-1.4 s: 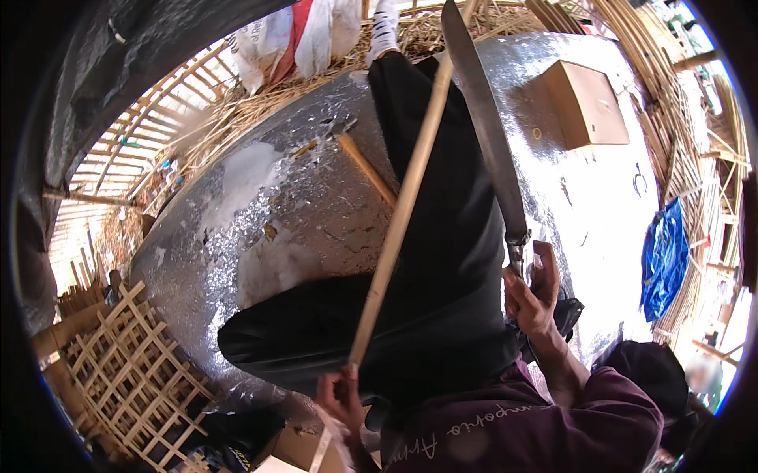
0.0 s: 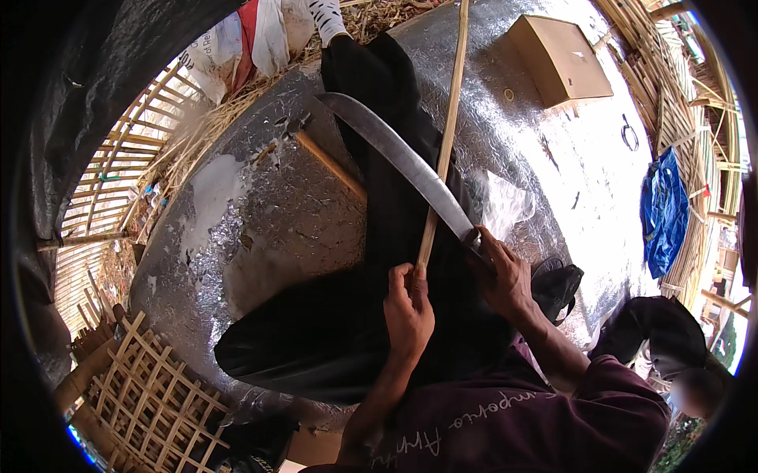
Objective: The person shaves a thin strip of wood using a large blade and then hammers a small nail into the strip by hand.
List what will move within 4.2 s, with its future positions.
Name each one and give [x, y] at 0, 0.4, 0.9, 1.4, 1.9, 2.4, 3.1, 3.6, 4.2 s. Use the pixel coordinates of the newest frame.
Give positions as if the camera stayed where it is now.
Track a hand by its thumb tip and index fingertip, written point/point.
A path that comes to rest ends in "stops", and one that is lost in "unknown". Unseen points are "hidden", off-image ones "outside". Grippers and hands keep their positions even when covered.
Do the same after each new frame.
long thin bamboo strip: [442, 171] [446, 162] [448, 144] [448, 147] [447, 140] [438, 184] [436, 186] [444, 167] [449, 148]
large steel machete: [412, 166] [416, 160] [430, 149] [444, 146] [432, 144] [437, 126] [398, 174] [404, 182] [410, 172]
left hand: [421, 272]/[417, 272] [423, 266]/[419, 270] [426, 242]/[425, 249] [422, 241]/[422, 246] [420, 245]/[416, 249] [388, 245]/[377, 250] [380, 232]/[374, 259] [377, 233]/[370, 257] [418, 255]/[416, 259]
right hand: [474, 262]/[482, 227] [467, 261]/[480, 242] [461, 242]/[476, 237] [464, 231]/[466, 238] [454, 243]/[466, 225] [497, 186]/[495, 170] [485, 170]/[483, 157] [486, 194]/[488, 185] [471, 245]/[482, 222]

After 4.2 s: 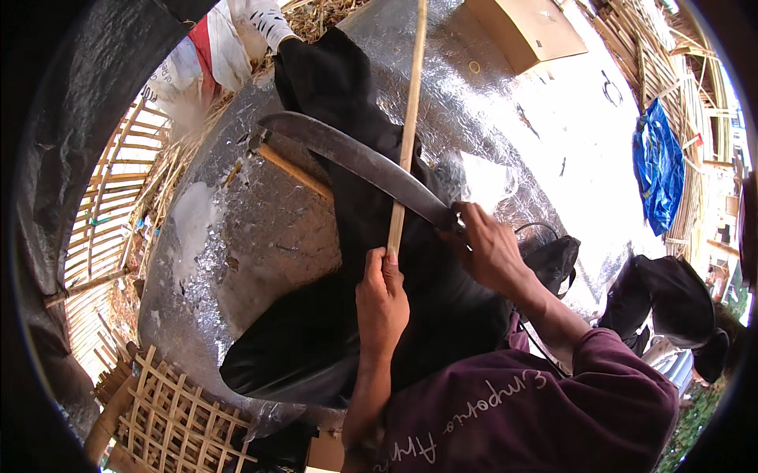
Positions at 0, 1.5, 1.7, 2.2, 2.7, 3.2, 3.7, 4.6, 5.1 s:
long thin bamboo strip: [409, 136] [409, 138] [414, 120] [401, 135] [405, 158] [400, 170] [401, 165] [399, 165] [406, 166]
large steel machete: [373, 168] [385, 134] [407, 136] [425, 117] [426, 104] [454, 130] [507, 74] [392, 126] [421, 114]
left hand: [392, 255]/[393, 257] [397, 249]/[399, 249] [398, 248]/[402, 247] [393, 238]/[393, 241] [387, 205]/[383, 215] [385, 202]/[382, 214] [386, 201]/[382, 212] [385, 207]/[382, 219] [388, 201]/[387, 217]
right hand: [450, 234]/[458, 208] [438, 216]/[448, 215] [458, 201]/[445, 226] [465, 205]/[462, 210] [476, 178]/[487, 168] [488, 212]/[498, 201] [512, 171]/[524, 159] [440, 209]/[460, 205] [452, 200]/[456, 216]

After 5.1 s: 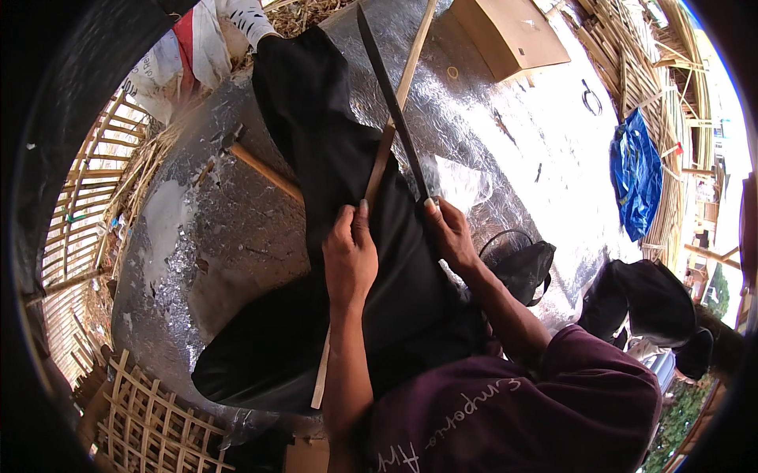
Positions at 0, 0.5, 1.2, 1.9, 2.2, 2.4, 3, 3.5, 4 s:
long thin bamboo strip: [379, 168] [371, 173] [369, 167] [363, 165] [363, 169] [364, 163] [361, 159] [375, 157] [374, 152]
large steel machete: [397, 116] [370, 138] [357, 150] [346, 151] [341, 152] [343, 127] [324, 110] [392, 87] [416, 78]
left hand: [359, 203]/[358, 219] [354, 212]/[350, 230] [350, 211]/[347, 231] [346, 210]/[343, 228] [349, 212]/[346, 232] [347, 209]/[345, 229] [345, 213]/[346, 233] stops
right hand: [425, 204]/[429, 220] [449, 183]/[458, 170] [434, 149]/[440, 123] [424, 123]/[433, 110] [419, 140]/[431, 120] [416, 125]/[431, 120] [402, 120]/[430, 139] [431, 158]/[438, 128] [429, 141]/[426, 137]

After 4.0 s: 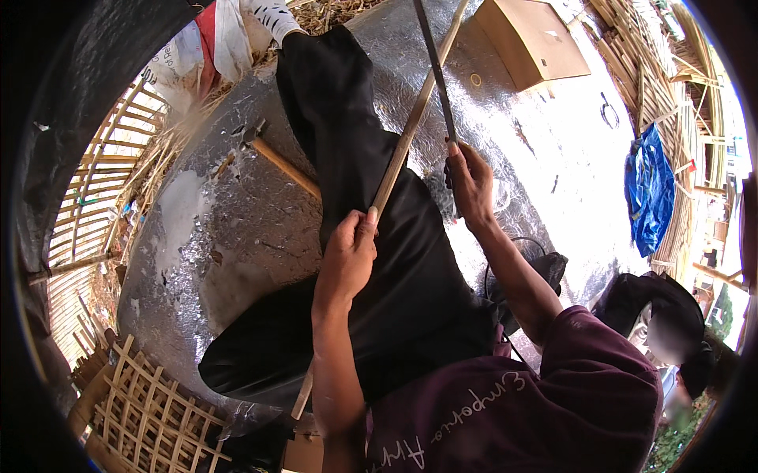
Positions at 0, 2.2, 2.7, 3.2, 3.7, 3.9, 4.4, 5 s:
long thin bamboo strip: [398, 156] [231, 177] [193, 184] [166, 195] [169, 206] [163, 204] [207, 203] [226, 177]
large steel machete: [441, 85] [200, 162] [188, 174] [219, 201] [233, 208] [229, 226] [236, 256] [232, 250]
left hand: [371, 212]/[371, 234] [201, 274]/[203, 284] [170, 287]/[175, 299] [150, 311]/[156, 320] [155, 310]/[163, 319] [151, 318]/[158, 327] [178, 309]/[186, 322] [200, 270]/[203, 277]
right hand: [452, 148]/[448, 144] [231, 201]/[227, 172] [254, 186]/[243, 166] [252, 119]/[228, 135] [253, 126]/[236, 136] [251, 149]/[233, 161] [239, 203]/[222, 224] [283, 165]/[282, 142]

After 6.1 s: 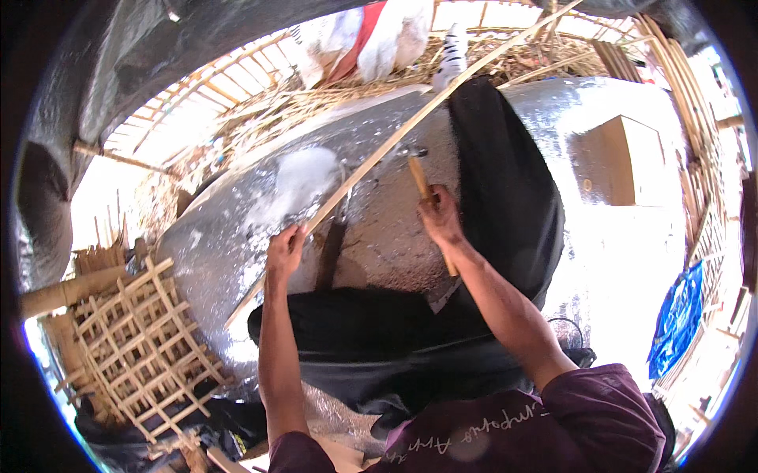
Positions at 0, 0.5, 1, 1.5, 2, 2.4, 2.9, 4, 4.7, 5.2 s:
long thin bamboo strip: [381, 151] [386, 146] [368, 161] [372, 159] [368, 164] stops
wooden-handled hammer: [429, 203] [427, 202] [383, 195] [404, 193] [397, 202] [397, 186] [380, 190] [401, 202] [392, 210] [380, 199]
left hand: [304, 228]/[299, 232] [323, 200]/[316, 198] [321, 209]/[314, 209] [324, 210]/[316, 209] [322, 206]/[318, 210] [323, 211]/[318, 215] [326, 207]/[325, 223] [325, 206]/[323, 216] [324, 209]/[324, 218] [327, 201]/[326, 222]
right hand: [420, 201]/[426, 195] [419, 201]/[422, 194] [395, 201]/[390, 191] [410, 191]/[407, 189] [404, 194]/[400, 195] [412, 188]/[411, 176] [404, 194]/[402, 177] [408, 188]/[403, 196] [403, 191]/[399, 202] [406, 200]/[406, 188]

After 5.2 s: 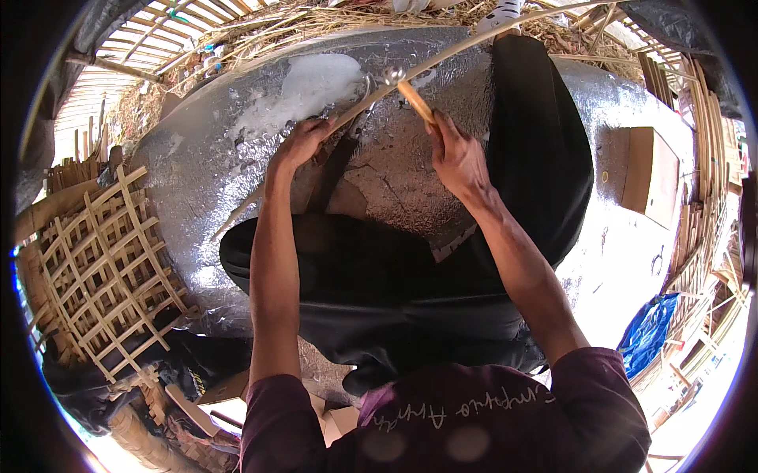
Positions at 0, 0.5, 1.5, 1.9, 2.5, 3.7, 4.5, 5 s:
long thin bamboo strip: [385, 90] [388, 89] [392, 85] [392, 88] [401, 89] [397, 91] [400, 98] [399, 100]
wooden-handled hammer: [426, 115] [428, 95] [441, 119] [448, 87] [413, 163] [393, 164] [456, 125] [457, 111]
right hand: [433, 130]/[435, 118] [435, 111]/[439, 104] [444, 128]/[428, 103] [454, 97]/[451, 81] [428, 143]/[409, 149] [412, 136]/[395, 138] [467, 140]/[468, 122] [462, 124]/[460, 102]

